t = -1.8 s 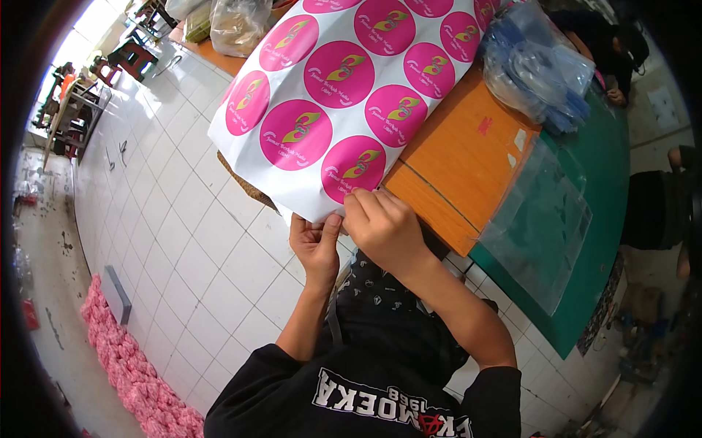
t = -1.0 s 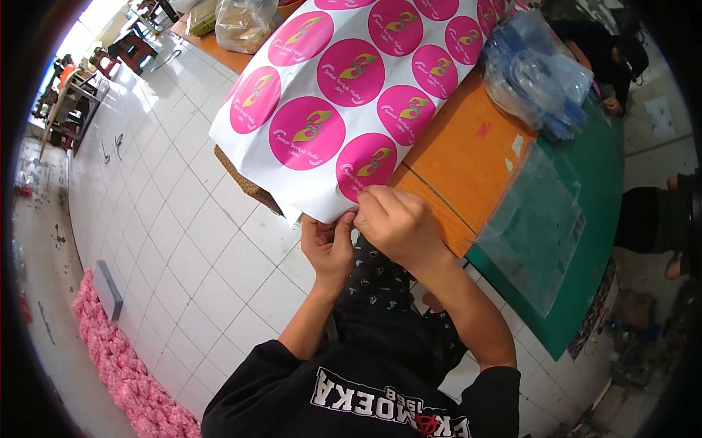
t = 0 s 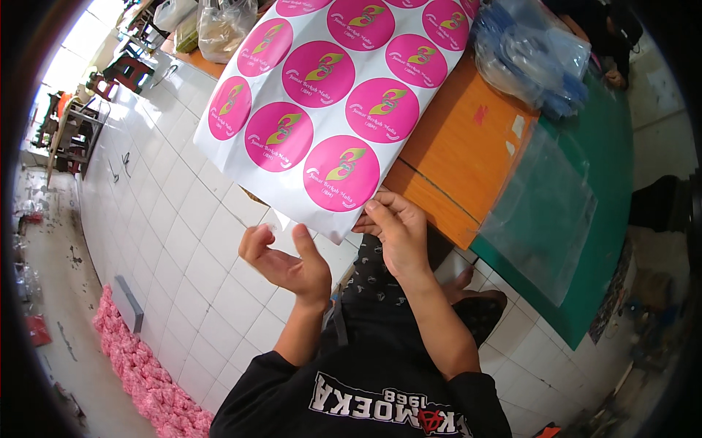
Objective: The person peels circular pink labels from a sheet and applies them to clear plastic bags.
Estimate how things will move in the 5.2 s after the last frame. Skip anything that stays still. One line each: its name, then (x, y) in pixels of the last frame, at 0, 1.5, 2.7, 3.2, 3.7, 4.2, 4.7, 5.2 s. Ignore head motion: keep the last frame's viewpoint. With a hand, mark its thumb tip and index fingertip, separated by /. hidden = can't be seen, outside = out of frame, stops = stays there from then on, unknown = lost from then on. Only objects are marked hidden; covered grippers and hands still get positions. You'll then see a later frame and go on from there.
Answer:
white sheet of round pink labels: (324, 93) (324, 90) (322, 89) (321, 89) (324, 91) (325, 89) (356, 32) (356, 32)
round pink label: (341, 173) (338, 173) (335, 169) (337, 168) (317, 167) (282, 151) (298, 156) (463, 195)
left hand: (302, 219)/(275, 213) (349, 201)/(347, 196) (346, 193)/(343, 186) (333, 177)/(331, 178) (291, 147)/(292, 156) (241, 132)/(249, 140) (259, 154)/(267, 162) (443, 196)/(446, 197)
right hand: (368, 199)/(359, 200) (358, 204)/(350, 198) (358, 193)/(347, 197) (358, 192)/(350, 196) (361, 192)/(355, 197) (363, 190)/(359, 195) (380, 190)/(375, 187) (463, 235)/(472, 225)

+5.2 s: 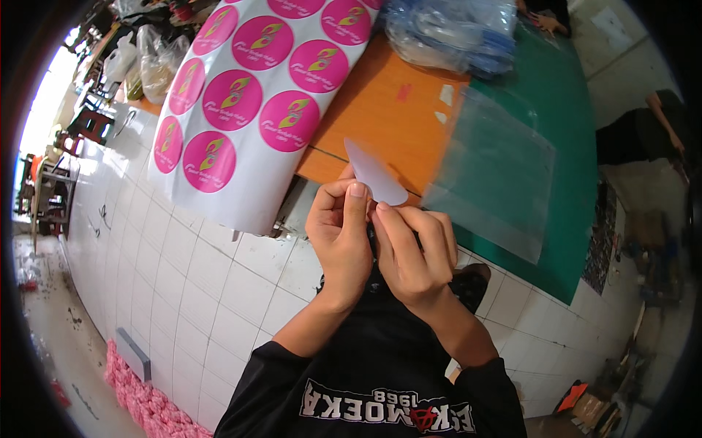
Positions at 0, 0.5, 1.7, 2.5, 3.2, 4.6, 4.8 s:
round pink label: (375, 175) (443, 183) (564, 229) (529, 221) (515, 146) (498, 208) (495, 216)
left hand: (353, 181)/(360, 181) (427, 193)/(430, 194) (452, 208)/(453, 169) (505, 204)/(500, 202) (484, 134)/(482, 130) (478, 191)/(470, 195) (479, 196)/(469, 203)
right hand: (384, 214)/(385, 201) (443, 214)/(455, 201) (578, 254)/(578, 250) (548, 248)/(545, 241) (535, 201)/(549, 186) (521, 215)/(517, 213) (518, 221)/(514, 221)

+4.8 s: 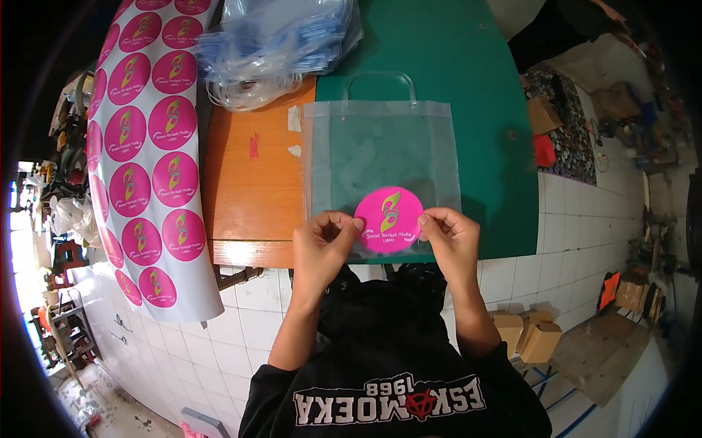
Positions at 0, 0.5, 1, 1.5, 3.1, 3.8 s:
round pink label: (388, 220) (386, 173) stops
left hand: (358, 214)/(354, 221) (359, 167)/(353, 175) stops
right hand: (419, 212)/(418, 211) (413, 166)/(412, 167) stops

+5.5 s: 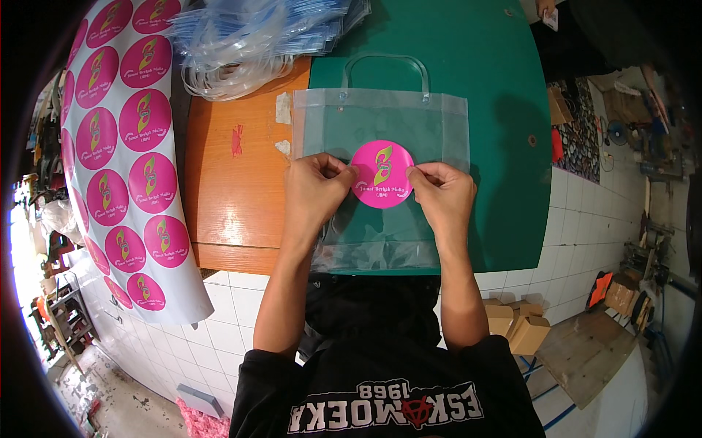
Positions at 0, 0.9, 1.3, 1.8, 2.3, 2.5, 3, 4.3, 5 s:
right hand: (412, 167)/(413, 168) (412, 166)/(413, 168) (411, 165)/(413, 169) (411, 165)/(413, 168) (407, 163)/(413, 166) (409, 163)/(421, 158) (390, 237)/(392, 190) (398, 205)/(405, 163) (387, 219)/(394, 174)

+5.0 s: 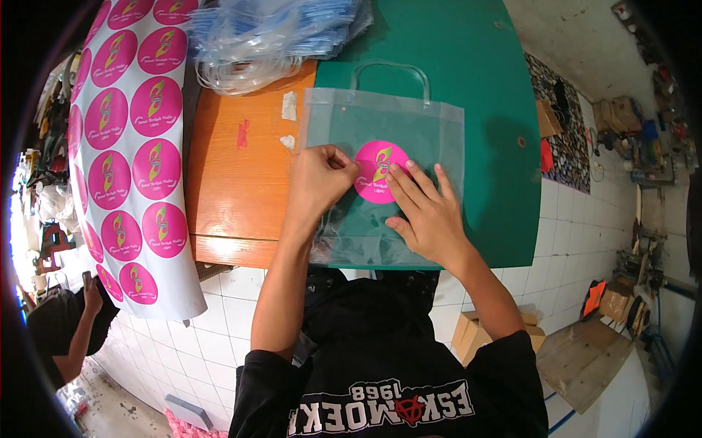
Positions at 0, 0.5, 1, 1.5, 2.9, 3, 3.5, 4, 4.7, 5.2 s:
right hand: (385, 215)/(391, 172) (386, 198)/(392, 161) (390, 188)/(391, 156) (388, 182)/(386, 151) (397, 198)/(405, 160) (391, 212)/(397, 172) (379, 223)/(383, 181) (377, 217)/(387, 173) (370, 226)/(375, 183) (387, 223)/(395, 183)

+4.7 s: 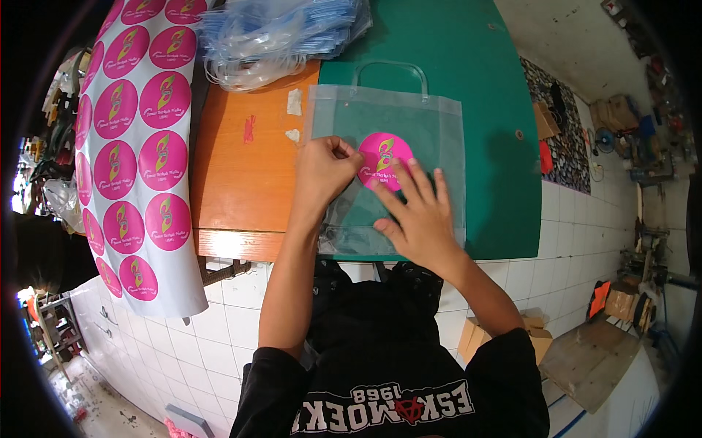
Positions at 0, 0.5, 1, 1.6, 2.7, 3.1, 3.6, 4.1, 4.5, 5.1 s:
right hand: (376, 219)/(380, 176) (392, 215)/(400, 176) (401, 210)/(407, 176) (406, 205)/(410, 178) (388, 173)/(392, 140) (386, 183)/(387, 145) (377, 197)/(384, 154) (373, 205)/(384, 162) (370, 208)/(377, 166) (363, 210)/(371, 172)

